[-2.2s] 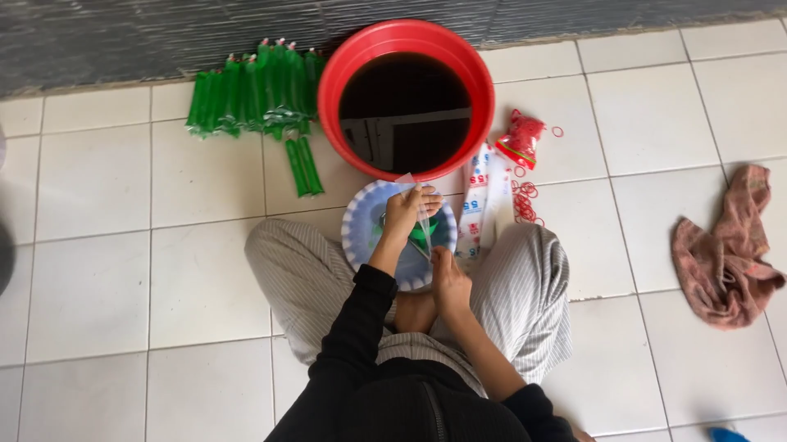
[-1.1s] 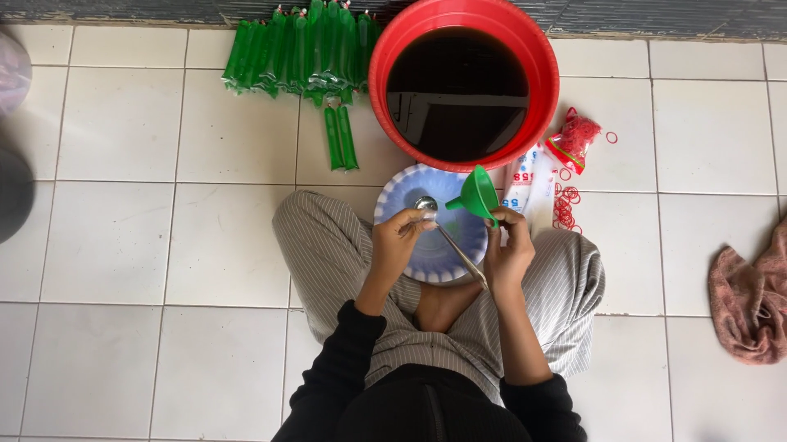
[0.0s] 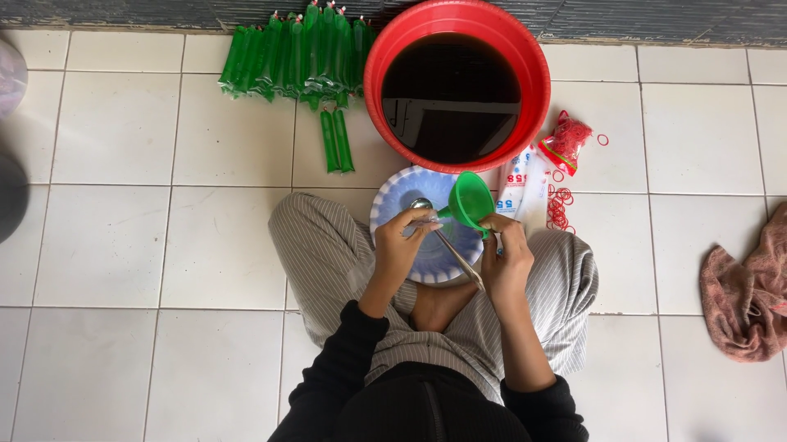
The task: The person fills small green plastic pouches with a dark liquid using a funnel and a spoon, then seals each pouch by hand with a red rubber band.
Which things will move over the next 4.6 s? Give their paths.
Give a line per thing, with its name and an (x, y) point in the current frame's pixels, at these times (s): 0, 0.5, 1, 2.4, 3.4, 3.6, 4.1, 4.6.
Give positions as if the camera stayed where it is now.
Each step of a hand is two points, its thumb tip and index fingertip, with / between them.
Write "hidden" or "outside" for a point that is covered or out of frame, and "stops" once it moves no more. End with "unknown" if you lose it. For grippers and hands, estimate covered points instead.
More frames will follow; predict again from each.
clear plastic tube pouch: (430, 222) hidden hidden hidden (443, 191) (440, 198) (437, 182) (431, 183)
green plastic funnel: (469, 201) (445, 207) (431, 200) (409, 197) (451, 158) (453, 147) (455, 131) (448, 141)
metal ladle spoon: (449, 244) (449, 244) (447, 235) (486, 140) (499, 167) (504, 164) (515, 160) (518, 122)
left hand: (441, 222)/(436, 212) (441, 220)/(421, 191) (417, 210)/(429, 182) (406, 212)/(396, 182) (453, 171)/(444, 129) (460, 168)/(450, 117) (469, 161)/(456, 95) (456, 162)/(446, 105)
right hand: (486, 225)/(482, 227) (460, 225)/(449, 230) (430, 228)/(452, 200) (500, 145)/(499, 143) (529, 180)/(526, 173) (534, 186)/(531, 178) (549, 196)/(553, 193) (533, 143)/(535, 137)

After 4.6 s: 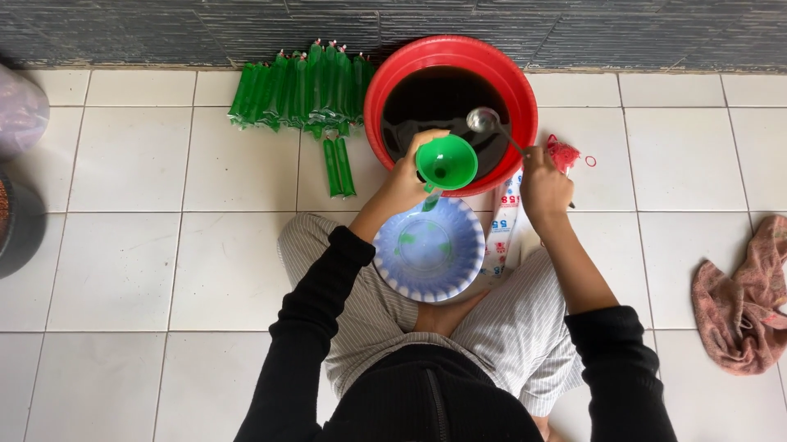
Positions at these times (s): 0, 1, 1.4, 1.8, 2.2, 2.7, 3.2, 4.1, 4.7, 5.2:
clear plastic tube pouch: (432, 200) (428, 211) (426, 214) (432, 197) (434, 191) (429, 192) (421, 186) (416, 212) (424, 201) (424, 198)
green plastic funnel: (446, 162) (419, 190) (439, 179) (446, 151) (444, 139) (434, 135) (428, 138) (429, 172) (434, 160) (436, 156)
metal ladle spoon: (512, 142) (486, 167) (492, 174) (497, 170) (504, 174) (520, 129) (484, 168) (504, 164) (499, 160) (500, 158)
left hand: (454, 181)/(444, 129) (427, 207)/(412, 167) (450, 198)/(432, 155) (461, 175)/(443, 116) (458, 164)/(445, 100) (446, 167)/(439, 100) (432, 168)/(427, 109) (438, 199)/(432, 144) (442, 188)/(437, 136) (442, 183)/(439, 132)
right hand: (527, 161)/(529, 156) (504, 167)/(502, 166) (521, 176)/(515, 172) (528, 184)/(529, 180) (534, 191)/(533, 184) (539, 158)/(541, 148) (499, 180)/(498, 176) (525, 169)/(525, 167) (539, 171)/(534, 164) (547, 174)/(540, 167)

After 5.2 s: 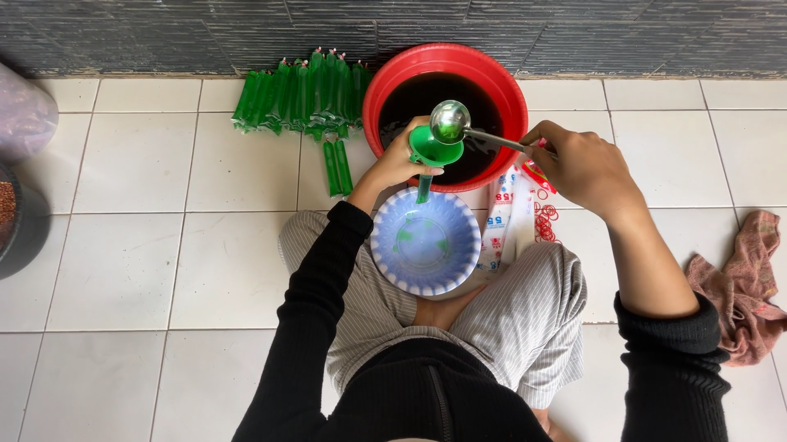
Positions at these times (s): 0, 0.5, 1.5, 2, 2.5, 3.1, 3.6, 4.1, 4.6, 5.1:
clear plastic tube pouch: (424, 188) (425, 187) (406, 190) (408, 211) (412, 215) (417, 220) (423, 201) (413, 214) (435, 204) (465, 211)
green plastic funnel: (435, 146) (436, 146) (414, 150) (416, 185) (437, 222) (440, 247) (416, 238) stops
metal ladle spoon: (496, 139) (495, 131) (482, 169) (442, 257) (448, 270) stops
left hand: (441, 174)/(437, 125) (443, 174)/(439, 125) (426, 176)/(416, 121) (418, 194)/(410, 149) (426, 229)/(423, 190) (432, 207)/(424, 172) (431, 185)/(440, 148) (448, 208)/(455, 199) (446, 196)/(447, 180) (481, 201)/(471, 194)
right hand: (539, 156)/(533, 151) (533, 151)/(529, 143) (492, 212)/(491, 187) (454, 270)/(460, 269) (456, 215)/(455, 209) (459, 240)/(460, 237) (430, 197)/(441, 180) (421, 202)/(429, 203) (441, 188)/(440, 184) (475, 201)/(460, 187)

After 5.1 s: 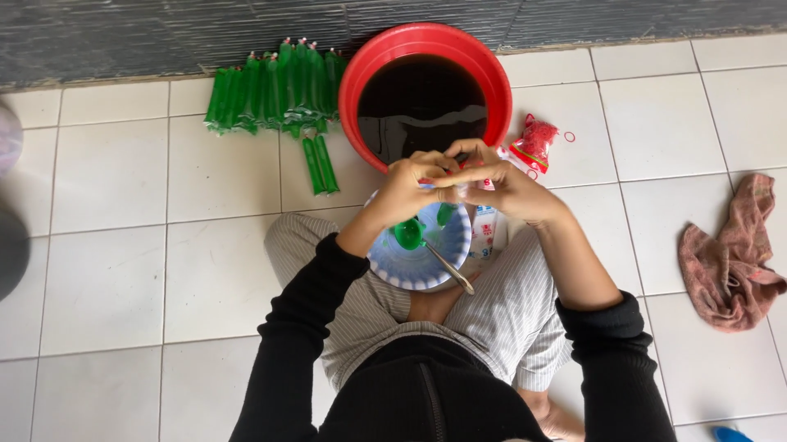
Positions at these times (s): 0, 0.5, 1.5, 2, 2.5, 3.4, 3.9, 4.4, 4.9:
clear plastic tube pouch: (448, 210) (496, 196) (477, 198) (397, 191) (409, 187) (658, 164) (487, 231) (458, 137) (389, 171)
red rubber band: hidden hidden (512, 157) (426, 143) (456, 149) hidden hidden (437, 157) (419, 174)
left hand: (463, 198)/(453, 190) (505, 195)/(495, 193) (489, 185)/(478, 188) (418, 164)/(411, 165) (430, 149)/(424, 151) (586, 180)/(566, 178) (499, 151)/(489, 150) (450, 133)/(449, 128) (411, 137)/(411, 136)
right hand: (457, 199)/(439, 186) (537, 196)/(540, 194) (509, 164)/(518, 156) (416, 149)/(430, 140) (510, 145)/(504, 155) (511, 174)/(514, 187) (468, 150)/(454, 157) (451, 171)/(436, 170) (391, 166)/(401, 164)

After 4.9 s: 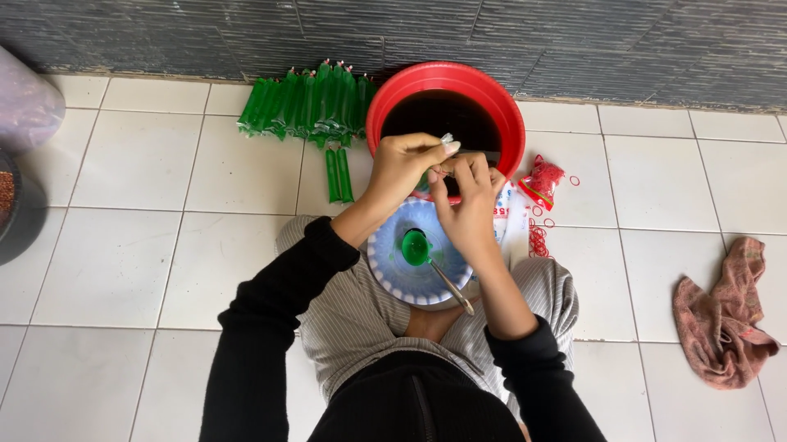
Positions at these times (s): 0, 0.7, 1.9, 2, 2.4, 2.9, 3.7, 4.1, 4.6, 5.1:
clear plastic tube pouch: (429, 176) (419, 215) (419, 226) (422, 230) (443, 226) (438, 236) (438, 223) (442, 233) (429, 226) (421, 219)
red rubber band: (455, 182) (432, 200) (426, 203) (429, 207) hidden hidden (436, 217) (442, 210) (438, 202) (427, 210)
left hand: (453, 148)/(453, 147) (423, 184)/(419, 193) (421, 205)/(419, 205) (426, 209)/(426, 204) (450, 211)/(450, 197) (444, 206)/(449, 193) (423, 214)/(419, 221) (416, 212)/(416, 220) (414, 204)/(413, 214) (426, 209)/(419, 207)
right hand: (431, 171)/(440, 171) (451, 192)/(439, 196) (426, 213)/(430, 211) (439, 214)/(443, 212) (476, 201)/(462, 206) (455, 212)/(454, 214) (442, 223)/(452, 223) (466, 188)/(455, 209) (446, 205)/(433, 193) (421, 220)/(421, 214)

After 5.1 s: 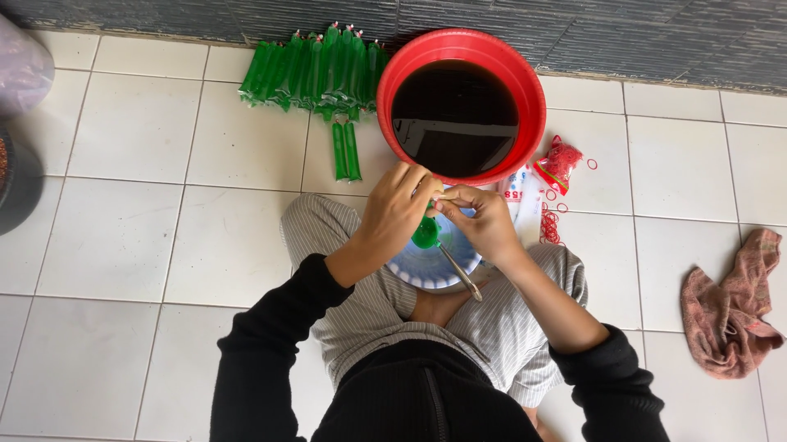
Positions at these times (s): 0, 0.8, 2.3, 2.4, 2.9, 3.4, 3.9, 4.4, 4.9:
clear plastic tube pouch: (433, 206) (453, 190) (432, 204) (432, 199) (435, 221) (441, 233) (448, 212) (386, 198) (345, 151)
red rubber band: (439, 196) hidden (456, 186) (466, 181) (444, 186) (448, 192) (465, 184) (385, 155) (341, 120)
left hand: (438, 195)/(431, 194) (456, 193)/(451, 184) (435, 177)/(449, 186) (433, 178)/(448, 184) (438, 181)/(425, 169) (444, 186)/(431, 177) (457, 226)/(456, 201) (378, 187)/(382, 188) (338, 158)/(339, 154)
right hand: (432, 207)/(432, 201) (466, 204)/(467, 194) (477, 189)/(480, 153) (470, 188)/(480, 155) (452, 193)/(449, 179) (452, 192)/(455, 190) (475, 181)/(472, 176) (392, 210)/(392, 200) (346, 165)/(353, 158)

